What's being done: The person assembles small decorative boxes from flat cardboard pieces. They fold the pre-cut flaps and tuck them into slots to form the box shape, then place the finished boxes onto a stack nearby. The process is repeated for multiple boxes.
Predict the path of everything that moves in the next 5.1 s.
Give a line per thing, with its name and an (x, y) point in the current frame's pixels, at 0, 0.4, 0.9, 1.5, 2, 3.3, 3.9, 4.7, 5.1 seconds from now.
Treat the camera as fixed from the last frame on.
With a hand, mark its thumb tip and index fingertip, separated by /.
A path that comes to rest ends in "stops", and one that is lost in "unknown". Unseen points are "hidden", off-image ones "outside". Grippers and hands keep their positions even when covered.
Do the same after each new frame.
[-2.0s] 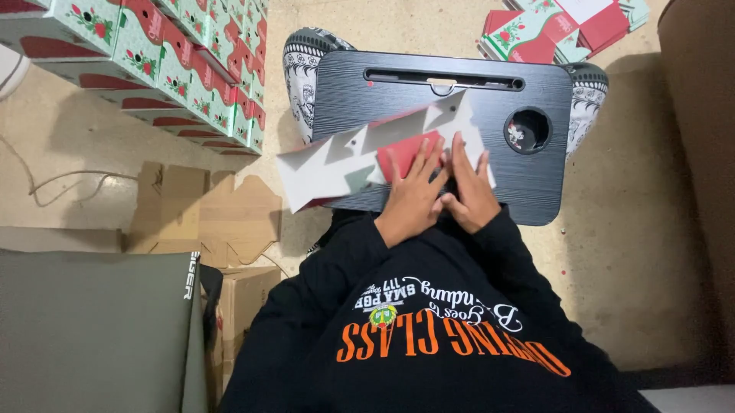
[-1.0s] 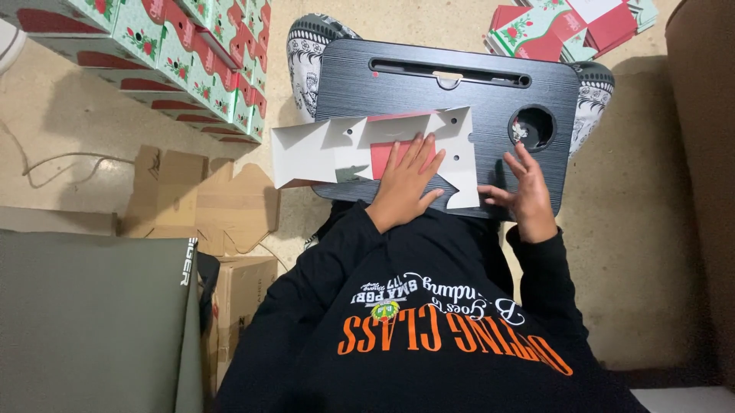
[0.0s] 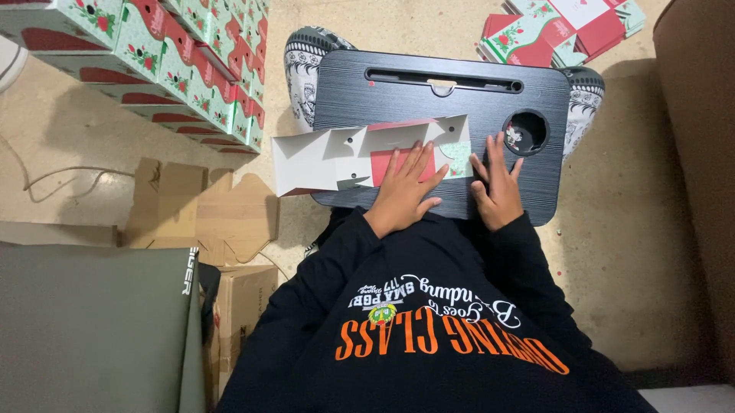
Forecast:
red and mint floral cardboard box: (374, 156) (382, 141) (382, 111) (418, 105) (441, 117) (441, 107) (448, 107) (450, 138) (451, 136)
left hand: (441, 199)/(450, 167) (441, 194)/(443, 177) (428, 187)/(430, 163) (412, 192)/(445, 172) (411, 189)/(442, 181) (427, 187)/(439, 161) (422, 190)/(436, 167) (429, 189)/(446, 160) (433, 191)/(443, 164)
right hand: (470, 185)/(486, 137) (439, 212)/(455, 161) (491, 201)/(477, 177) (436, 214)/(446, 181) (441, 218)/(444, 194) (421, 215)/(435, 165) (448, 168)/(459, 128) (427, 211)/(434, 185) (443, 198)/(444, 174)

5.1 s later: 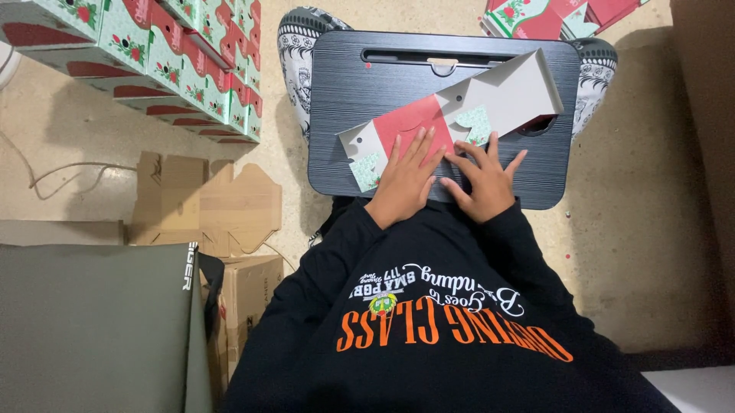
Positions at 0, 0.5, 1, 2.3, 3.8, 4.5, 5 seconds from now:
red and mint floral cardboard box: (452, 118) (465, 106) (469, 107) (460, 130) (463, 130) (458, 137) (457, 137)
left hand: (435, 176)/(445, 148) (424, 189)/(441, 177) (413, 177)/(404, 141) (417, 167)/(418, 171) (423, 174)/(424, 174) stops
right hand: (446, 182)/(446, 158) (465, 157)/(476, 135) (505, 139)/(540, 108) (458, 162)/(454, 160) (440, 169)/(428, 166) (448, 167)/(439, 164) (445, 168)/(439, 162)

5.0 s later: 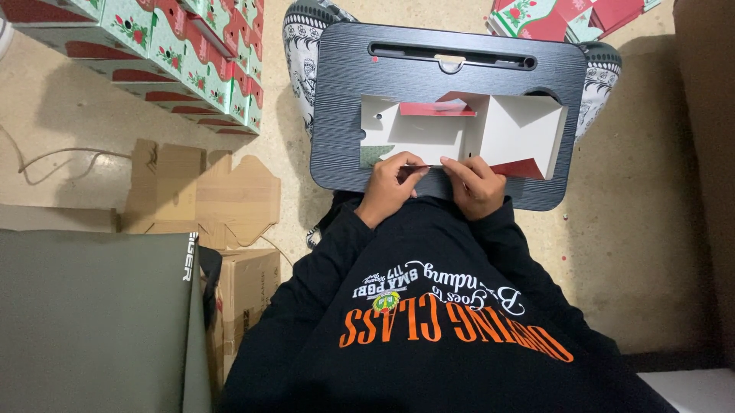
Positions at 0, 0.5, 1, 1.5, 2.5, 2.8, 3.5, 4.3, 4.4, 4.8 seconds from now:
red and mint floral cardboard box: (463, 134) (468, 111) (467, 141) (472, 142) (446, 112) (446, 109) (405, 108) (407, 119) (406, 118) (403, 113)
left hand: (423, 170)/(424, 168) (377, 143)/(347, 105) (379, 151)/(376, 152) (407, 165)/(399, 147) (452, 221)/(466, 175) (445, 214)/(462, 192) (427, 159)/(433, 138) (424, 156)/(431, 152) (425, 155)/(430, 153) (409, 176)/(423, 140)
right hand: (449, 166)/(443, 160) (469, 122)/(474, 112) (466, 143)/(466, 138) (445, 164)/(444, 161) (471, 133)/(467, 131) (454, 153)/(462, 128) (435, 182)/(444, 162) (459, 160)/(470, 163) (456, 162)/(466, 163) (449, 164)/(455, 165)

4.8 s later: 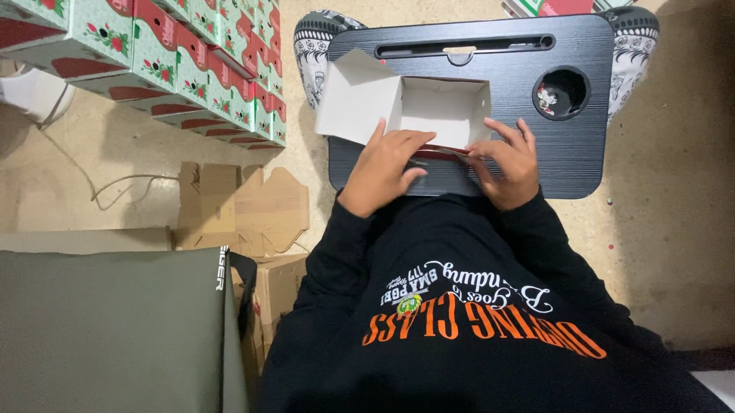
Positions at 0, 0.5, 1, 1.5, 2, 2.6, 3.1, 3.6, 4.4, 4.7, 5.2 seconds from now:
red and mint floral cardboard box: (411, 111) (404, 129) (405, 132) (414, 143) (435, 94) (433, 106) (440, 116) (446, 104) stops
left hand: (423, 173)/(433, 137) (428, 167)/(433, 155) (419, 163)/(415, 138) (453, 184)/(456, 145) (460, 181)/(463, 139) (424, 167)/(422, 143) (401, 67)/(390, 41) (413, 98)/(403, 59) (399, 114)/(408, 72) stops
right hand: (464, 157)/(470, 158) (464, 162)/(464, 160) (465, 168)/(459, 152) (467, 163)/(462, 154) (468, 146)/(463, 148) (470, 145)/(472, 131) (487, 48)/(480, 35) (479, 86)/(485, 49) (486, 101)/(476, 63) stops

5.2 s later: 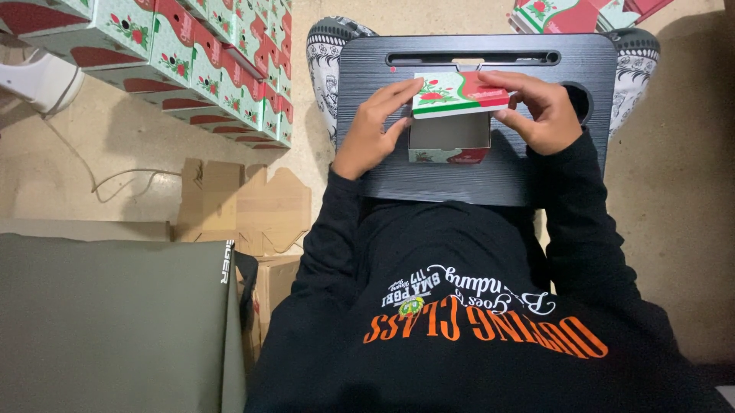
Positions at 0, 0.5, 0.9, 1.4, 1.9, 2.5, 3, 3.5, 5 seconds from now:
red and mint floral cardboard box: (456, 115) (456, 108) (458, 137) (450, 126) (451, 118) (451, 115) outside outside outside
left hand: (408, 120)/(420, 82) (410, 142)/(423, 102) (417, 166)/(431, 142) (416, 174)/(420, 148) (427, 166)/(425, 146) (434, 163)/(406, 109) (412, 3)/outside outside outside
right hand: (495, 111)/(486, 75) (491, 130)/(485, 97) (472, 196)/(468, 138) (465, 169)/(464, 140) (464, 165)/(467, 142) (468, 154)/(497, 101) outside outside (370, 19)/(374, 20)

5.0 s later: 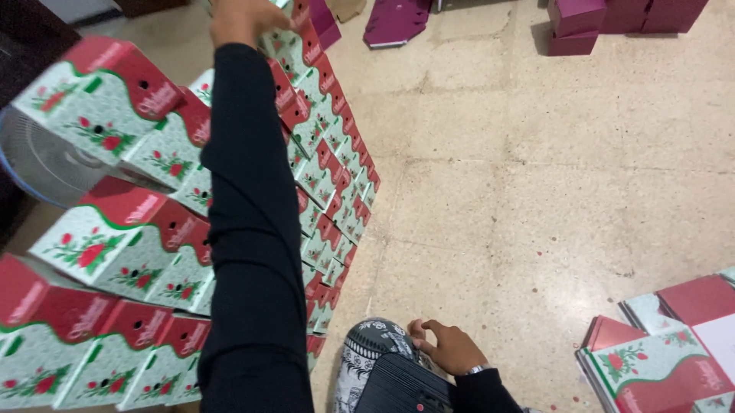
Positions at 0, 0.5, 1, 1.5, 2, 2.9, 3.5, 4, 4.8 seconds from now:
red and mint floral cardboard box: (281, 23) (270, 27) (251, 34) (251, 34) hidden hidden hidden hidden hidden
flat red and mint box blank: (695, 350) (695, 350) (695, 350) (695, 350) (695, 350) (695, 350) (695, 350) (729, 351) (714, 348)
right hand: (413, 342)/(421, 328) (415, 349)/(421, 340) (413, 355)/(420, 347) (419, 359)/(422, 351) (388, 394)/(411, 383) (389, 400)/(411, 388) outside (607, 382)/(617, 378) (622, 391)/(623, 393)

